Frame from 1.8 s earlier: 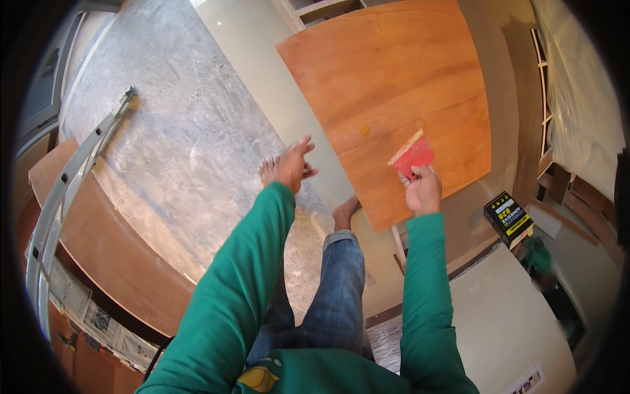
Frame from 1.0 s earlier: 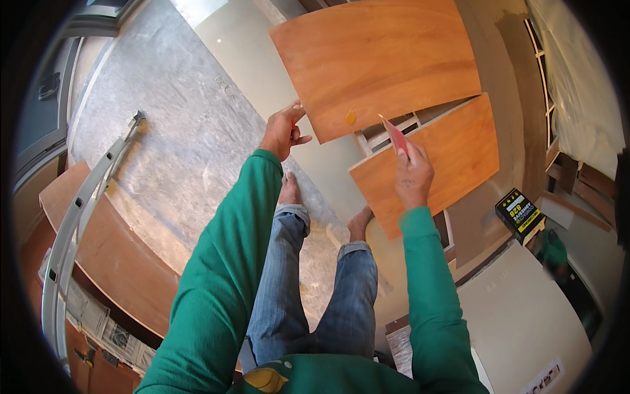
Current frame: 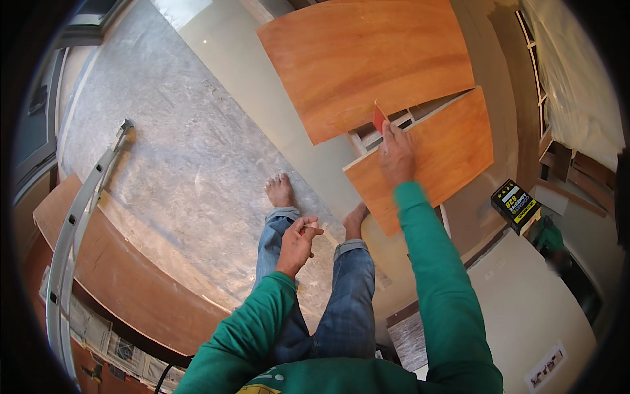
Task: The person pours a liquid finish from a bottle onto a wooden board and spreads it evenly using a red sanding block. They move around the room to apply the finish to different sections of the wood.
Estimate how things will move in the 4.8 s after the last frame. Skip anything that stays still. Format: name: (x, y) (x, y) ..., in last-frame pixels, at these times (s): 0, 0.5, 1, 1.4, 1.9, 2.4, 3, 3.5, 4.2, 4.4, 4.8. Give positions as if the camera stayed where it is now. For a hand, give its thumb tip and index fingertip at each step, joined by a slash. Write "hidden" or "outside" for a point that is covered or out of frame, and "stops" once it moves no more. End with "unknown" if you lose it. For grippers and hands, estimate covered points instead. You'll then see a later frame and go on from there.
red plastic spreader: (380, 118) (362, 131) (314, 143) (320, 144) (325, 152) (272, 81) (285, 159) (275, 109) (321, 142) (339, 145) (349, 131)
small red cap: hidden hidden hidden (268, 230) (180, 163) (158, 117) hidden hidden hidden hidden hidden
left hand: (316, 224)/(315, 221) (316, 223)/(316, 221) (310, 228)/(310, 224) (281, 220)/(281, 212) (191, 163)/(194, 144) (167, 121)/(175, 103) (154, 72)/(170, 59) (135, 86)/(150, 78) (134, 93)/(146, 90) (135, 92)/(147, 89) (138, 89)/(150, 85)
right hand: (383, 140)/(384, 122) (367, 153)/(368, 135) (322, 166)/(324, 147) (322, 161)/(323, 147) (317, 167)/(327, 156) (253, 96)/(271, 90) (278, 161)/(283, 158) (267, 110)/(273, 110) (304, 149)/(320, 146) (328, 156)/(344, 147) (341, 157)/(357, 137)

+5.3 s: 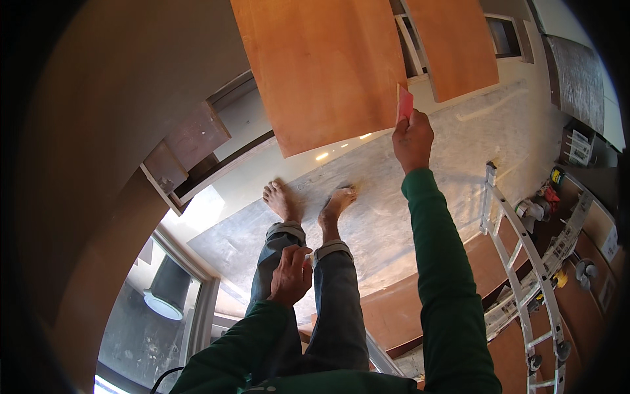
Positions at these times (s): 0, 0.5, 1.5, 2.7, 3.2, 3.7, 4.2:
red plastic spreader: (405, 103) (335, 138) (352, 138) (281, 142) (348, 99) (412, 66) outside
left hand: (308, 263)/(308, 252) (304, 260)/(303, 250) (303, 261)/(303, 252) (304, 259)/(304, 249) (303, 258)/(303, 249) (291, 231)/(288, 221) (312, 223)/(305, 215)
right hand: (403, 116)/(405, 113) (349, 163)/(336, 140) (357, 160)/(355, 147) (283, 168)/(279, 145) (290, 193)/(278, 174) (414, 74)/(415, 75) outside

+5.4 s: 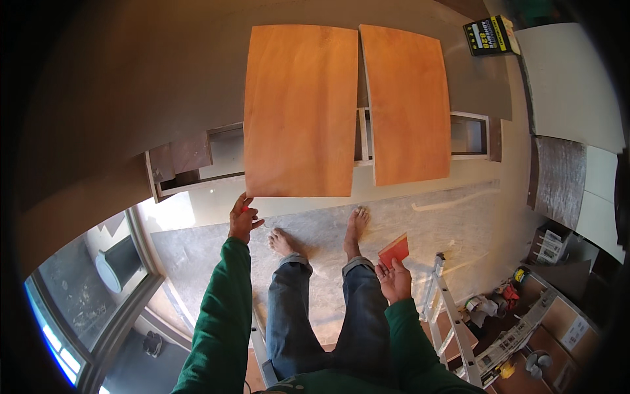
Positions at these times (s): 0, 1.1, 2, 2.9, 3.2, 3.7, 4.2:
red plastic spreader: (394, 251) (342, 204) (273, 237) (267, 239) (311, 222) (403, 193) (486, 194)
left hand: (255, 212)/(248, 193) (324, 255)/(323, 254) (274, 251)/(280, 256) (268, 254)/(273, 261) (303, 241)/(299, 247) (391, 206)/(380, 205) (482, 196)/(481, 189)
right hand: (394, 261)/(392, 255) (349, 206)/(344, 192) (327, 180)/(324, 156) (323, 209)/(328, 205) (420, 310)/(424, 309) (393, 341)/(389, 341) (425, 325)/(417, 329)

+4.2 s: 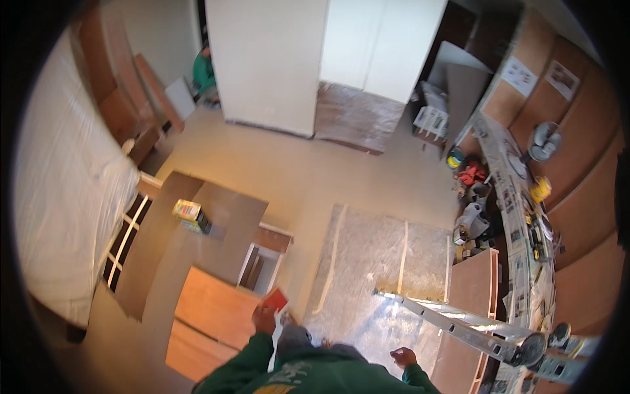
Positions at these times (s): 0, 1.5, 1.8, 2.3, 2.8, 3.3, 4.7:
red plastic spreader: (276, 300) (367, 139) (350, 129) (328, 116) (271, 99) (252, 90) (193, 113)
left hand: (272, 308)/(271, 304) (340, 146)/(337, 151) (279, 159)/(280, 165) (249, 180)/(253, 181) (213, 161)/(215, 164) (210, 186)/(213, 184) (193, 211)/(182, 227)
right hand: (389, 352)/(394, 356) (370, 138)/(368, 142) (369, 153)/(370, 157) (330, 116)/(331, 118) (272, 98)/(274, 100) (252, 90)/(254, 93) (192, 116)/(197, 119)

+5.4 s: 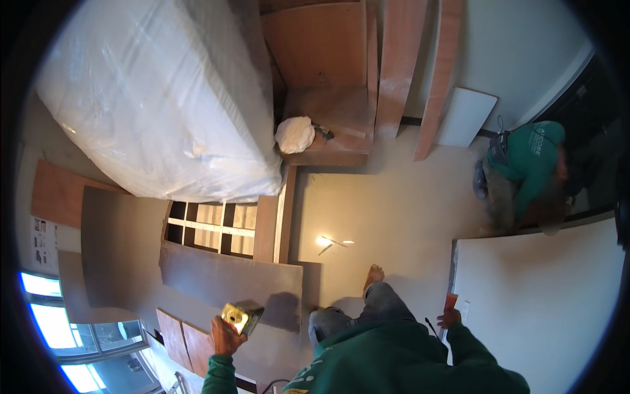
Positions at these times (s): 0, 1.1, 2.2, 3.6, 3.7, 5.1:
red plastic spreader: (451, 302) (445, 301) (449, 134) (459, 197) (460, 197) (456, 207)
black and yellow metal can: (240, 319) (339, 90) (342, 104) stops
left hand: (244, 337)/(225, 322) (347, 89)/(327, 78) (310, 87)/(310, 92) (347, 76)/(347, 78) (347, 76)/(347, 78) (344, 79)/(341, 83)
right hand: (447, 305)/(441, 312) (433, 307)/(431, 306) (449, 150)/(449, 157) (454, 208)/(451, 212) (454, 208)/(452, 212) (448, 217)/(446, 221)

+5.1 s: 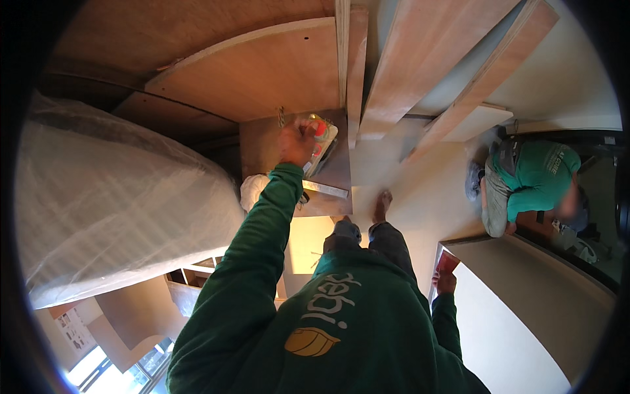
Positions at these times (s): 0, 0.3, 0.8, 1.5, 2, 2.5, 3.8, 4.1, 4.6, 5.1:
red plastic spreader: (448, 263) (448, 255) (449, 240) (357, 190) (319, 143) (310, 150) (298, 168) stops
large dark brown laminate sheet: (148, 310) (148, 310) (148, 310) (148, 310) (148, 310) (148, 310) (148, 310) (148, 310) (148, 310) (245, 323)
left hand: (316, 126)/(312, 129) (317, 125)/(312, 125) (324, 126)/(320, 127) (246, 193)/(246, 191) (335, 294)/(336, 297) (357, 290)/(358, 290) (348, 374)/(351, 370) (329, 376)/(336, 371) (319, 354)/(330, 348) (312, 345)/(318, 341)
right hand: (439, 267)/(436, 270) (441, 258)/(438, 261) (442, 245)/(439, 247) (372, 192)/(370, 182) (352, 120)/(347, 121) (317, 137)/(319, 137) (298, 263)/(313, 256) (299, 302)/(314, 298) (325, 307)/(329, 309) (317, 305)/(312, 302)

